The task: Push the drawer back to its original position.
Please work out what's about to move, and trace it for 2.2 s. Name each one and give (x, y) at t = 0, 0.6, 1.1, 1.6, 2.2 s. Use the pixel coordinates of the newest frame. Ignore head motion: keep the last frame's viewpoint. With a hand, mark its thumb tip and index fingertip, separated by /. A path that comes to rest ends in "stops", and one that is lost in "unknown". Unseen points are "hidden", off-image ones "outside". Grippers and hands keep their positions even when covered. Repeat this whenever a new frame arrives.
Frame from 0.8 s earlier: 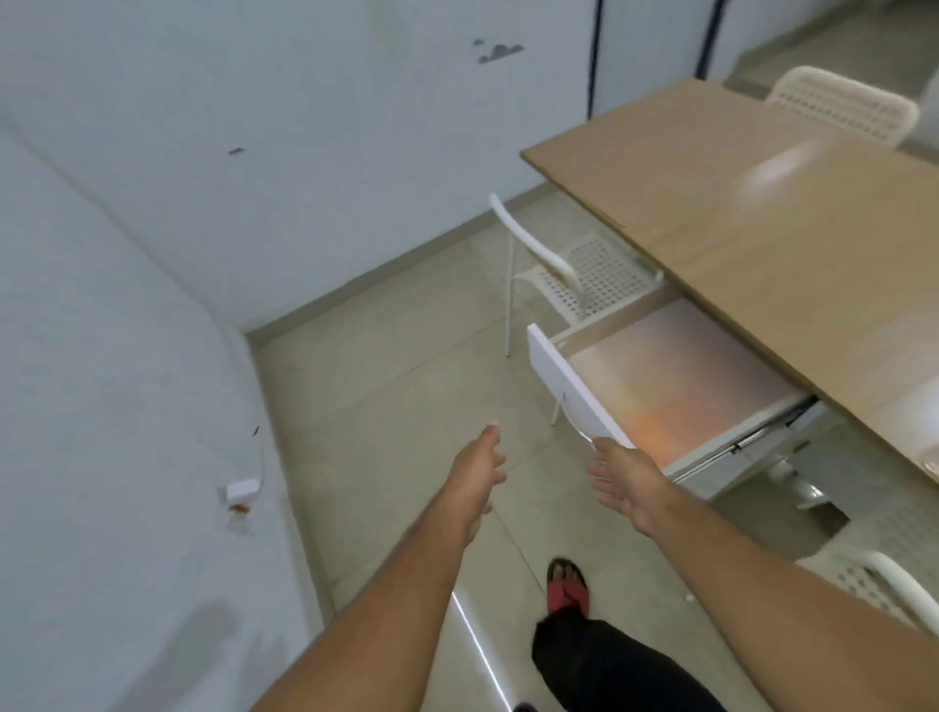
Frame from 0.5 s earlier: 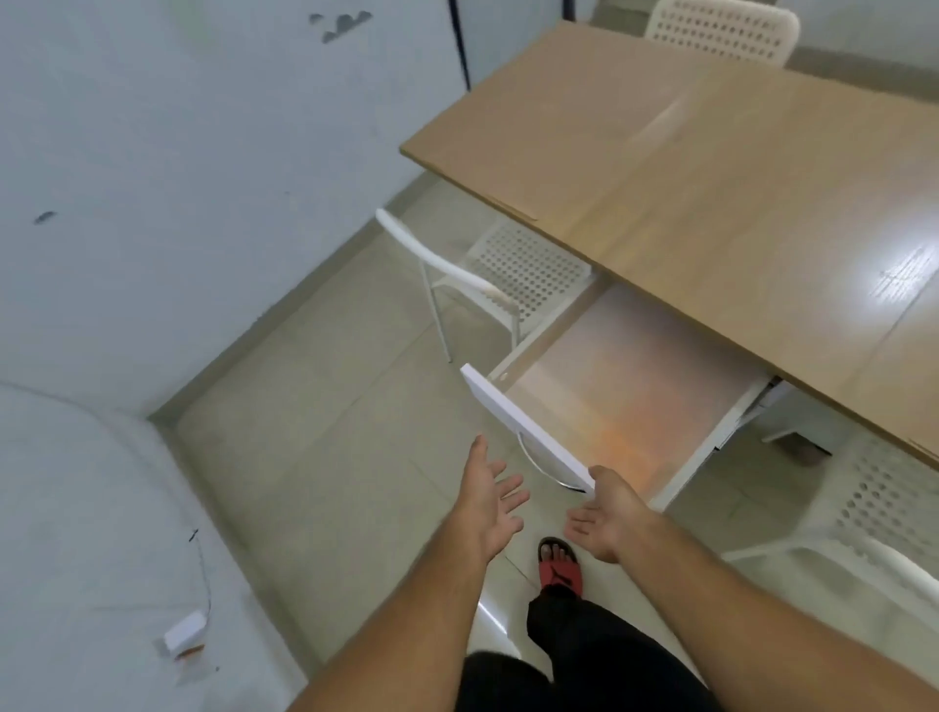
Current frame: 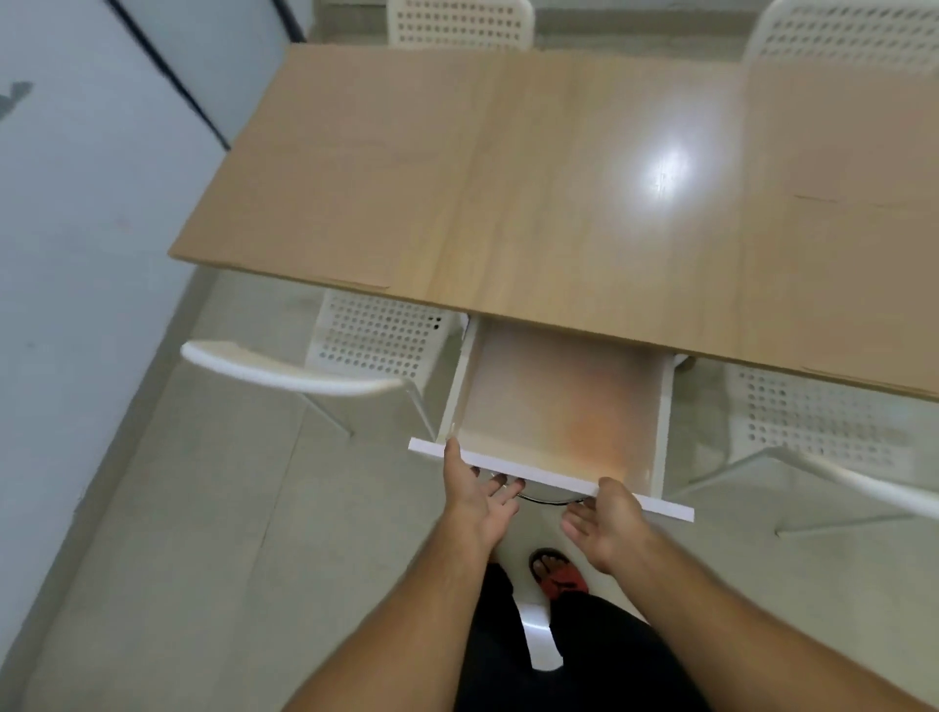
white drawer with metal handle: (558, 415) (566, 361) (567, 334) (578, 314) hidden
left hand: (463, 433)/(488, 460) (487, 327)/(510, 366) (492, 296)/(524, 320) (589, 244)/(593, 266) unknown
right hand: (591, 492)/(571, 496) (611, 375)/(592, 386) (644, 329)/(601, 341) (609, 252)/(613, 226) unknown

